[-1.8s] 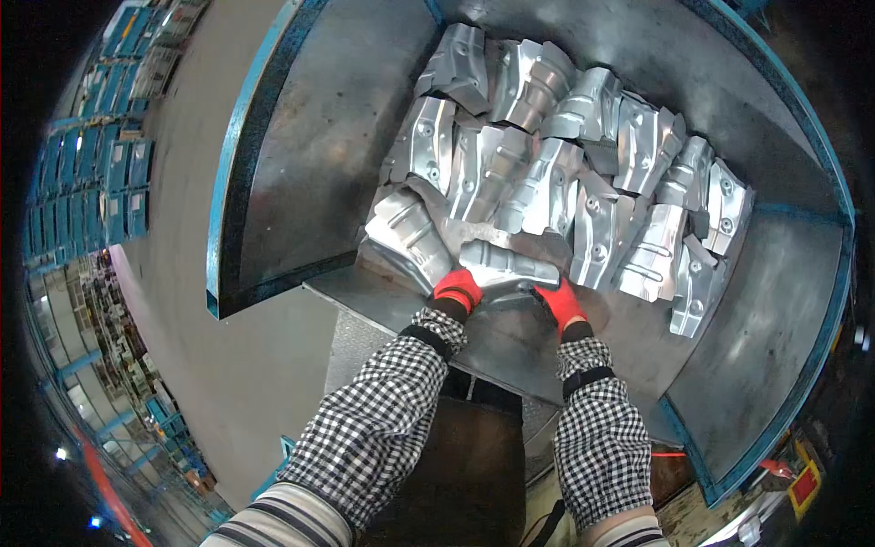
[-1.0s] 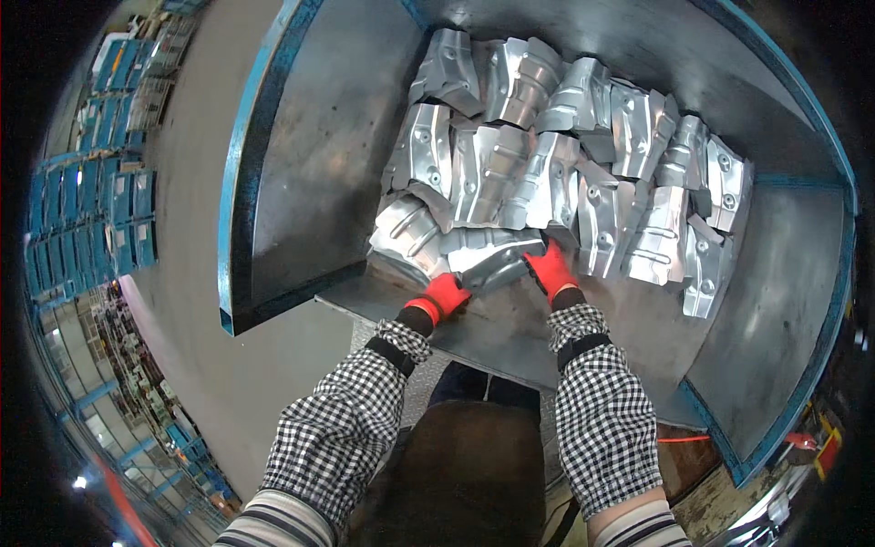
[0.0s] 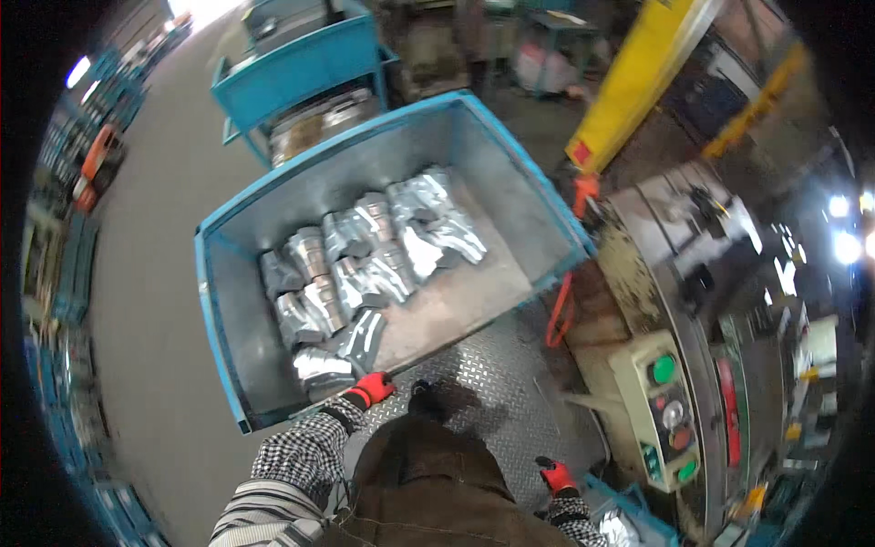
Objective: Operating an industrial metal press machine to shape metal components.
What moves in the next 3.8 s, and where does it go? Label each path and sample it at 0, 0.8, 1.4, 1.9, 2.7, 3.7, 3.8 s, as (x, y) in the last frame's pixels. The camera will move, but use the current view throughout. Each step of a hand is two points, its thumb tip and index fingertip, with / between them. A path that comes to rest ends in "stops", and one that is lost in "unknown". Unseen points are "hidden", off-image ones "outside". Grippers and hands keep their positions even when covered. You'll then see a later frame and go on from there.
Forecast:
left hand: (395, 385)/(387, 378) (588, 439)/(583, 439) (627, 487)/(628, 479) (609, 531)/(609, 525) outside outside outside
right hand: (534, 468)/(533, 461) (489, 544)/(490, 546) outside outside outside outside outside

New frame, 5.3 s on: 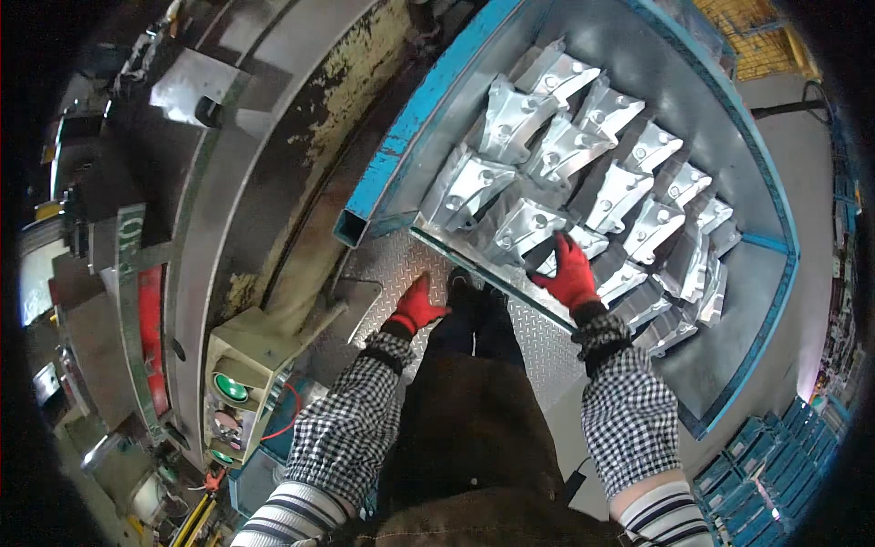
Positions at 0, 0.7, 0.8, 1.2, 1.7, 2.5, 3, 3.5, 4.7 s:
stack of stamped metal parts: (524, 227) (501, 235) (501, 235) (499, 233) (501, 242) (520, 264) (515, 262) (512, 273) (180, 175)
left hand: (445, 308)/(424, 271) (459, 239)/(471, 245) (459, 235)/(471, 239) (464, 233)/(470, 233) (462, 240)/(473, 240) (477, 266)/(491, 263) (467, 267)/(479, 264) (472, 278)/(480, 276) (157, 324)/(163, 298)
right hand: (532, 278)/(556, 236) (495, 191)/(512, 181) (497, 192)/(513, 182) (497, 193)/(513, 179) (502, 217)/(514, 197) (510, 244)/(515, 218) (509, 239)/(540, 239) (521, 252)/(528, 247) (196, 83)/(206, 74)

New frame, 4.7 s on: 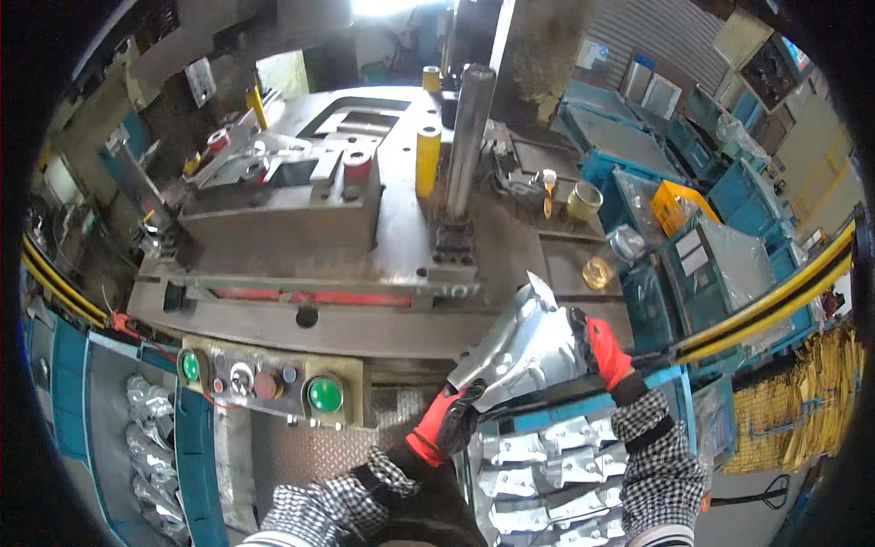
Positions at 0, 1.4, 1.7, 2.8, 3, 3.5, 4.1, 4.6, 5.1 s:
stack of stamped metal parts: (526, 349) (502, 257) (500, 257) (457, 258) (443, 258) stops
stamped metal bracket: hidden hidden hidden (579, 265) (535, 317) (346, 146) (325, 154) (250, 179) (282, 161)
left hand: (469, 387)/(483, 384) (509, 295)/(519, 294) (510, 316)/(526, 312) (213, 419)/(216, 409) (211, 419)/(213, 410) (217, 464)/(216, 459) (239, 520)/(244, 519) (222, 498)/(226, 497) (163, 381)/(154, 381)
right hand: (572, 335)/(569, 328) (509, 245)/(531, 221) (517, 244)/(540, 227) (593, 322)/(594, 303) (534, 350)/(535, 317) (315, 118)/(317, 116) (219, 172)/(221, 159) (194, 430)/(186, 414) (220, 408)/(224, 380)

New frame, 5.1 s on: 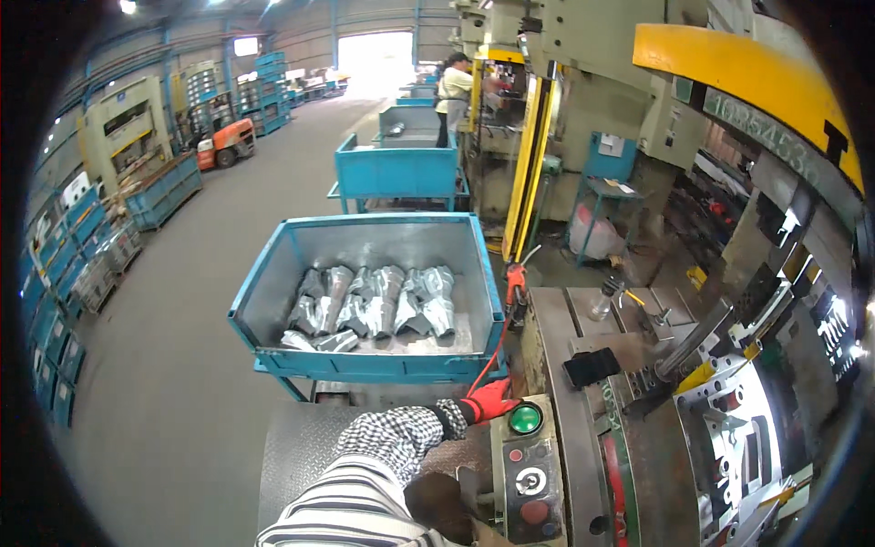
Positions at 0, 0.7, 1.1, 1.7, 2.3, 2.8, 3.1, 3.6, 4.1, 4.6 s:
stamped metal bracket: (725, 440) (725, 440) (725, 440) (725, 440) (725, 440) (725, 440) (725, 440) (739, 459) (682, 462) (570, 489)
left hand: (515, 403)/(504, 380) (512, 423)/(516, 405) (507, 424)/(521, 400) (507, 421)/(518, 398) (509, 424)/(521, 403) (595, 421)/(605, 410) (723, 433)/(739, 414) (752, 427)/(762, 410) (683, 406)/(686, 402) (554, 451)/(572, 431)

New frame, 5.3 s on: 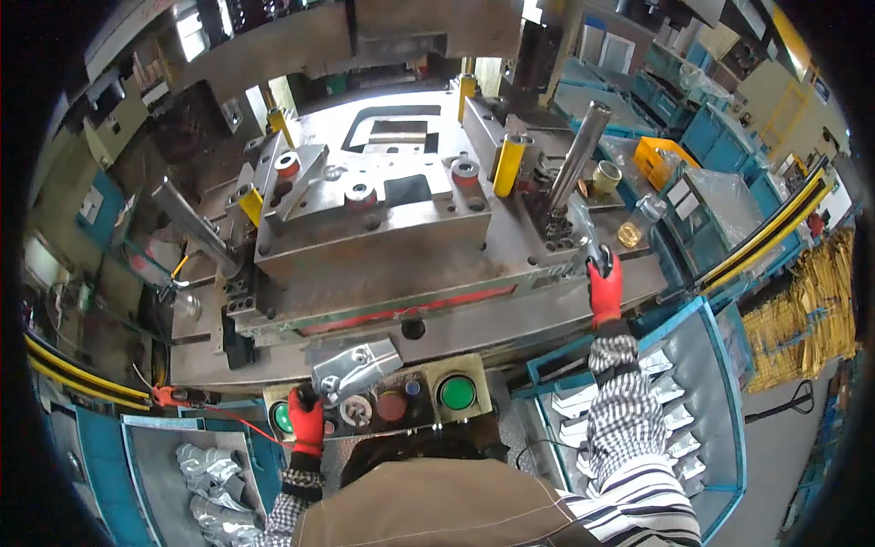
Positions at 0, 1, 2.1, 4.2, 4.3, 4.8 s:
stamped metal bracket: hidden (616, 287) (382, 172) hidden (349, 182) (349, 182)
left hand: (318, 398)/(299, 382) (288, 407)/(263, 397) (271, 482)/(254, 477) (297, 414)/(278, 398) (294, 416)/(279, 404) (265, 273)/(249, 250)
right hand: (587, 266)/(605, 252) (641, 314)/(639, 299) (426, 154)/(417, 145) (469, 392)/(479, 366) (466, 391)/(480, 366) (470, 389)/(486, 364)

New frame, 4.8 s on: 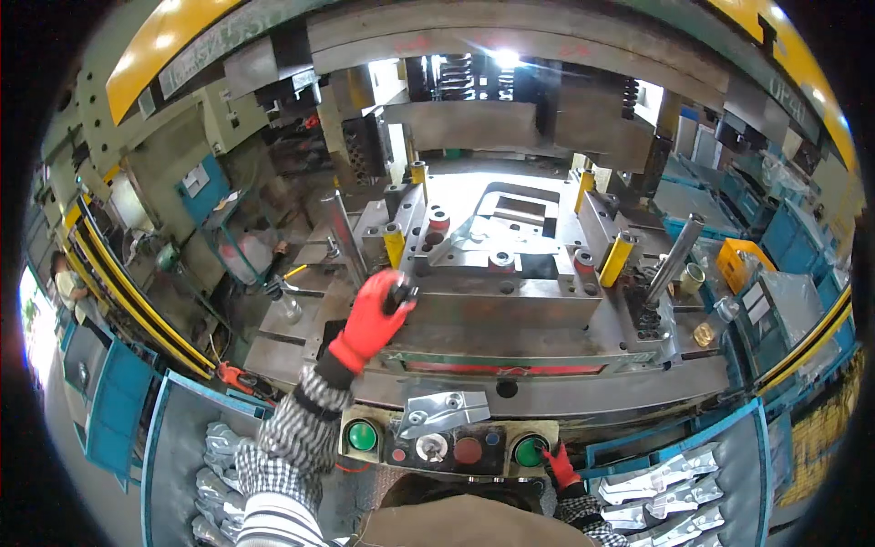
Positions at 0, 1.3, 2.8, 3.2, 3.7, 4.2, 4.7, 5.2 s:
stamped metal bracket: (492, 243) (410, 391) (449, 408) stops
stamped metal bracket: hidden hidden (686, 336) (528, 234) (500, 244) stops
left hand: (411, 302)/(402, 279) (344, 384)/(343, 351) (412, 413)/(401, 392) (391, 422)/(377, 400) (319, 469)/(304, 456) (346, 434)/(320, 417) (367, 435)/(346, 413) (369, 435)/(352, 411)
right hand: (537, 453)/(557, 435) (674, 344)/(676, 341) (704, 386)/(711, 363) (592, 230)/(579, 227) (548, 240)/(538, 240) (585, 362)/(580, 351) (542, 457)/(559, 436) (540, 454)/(566, 431)

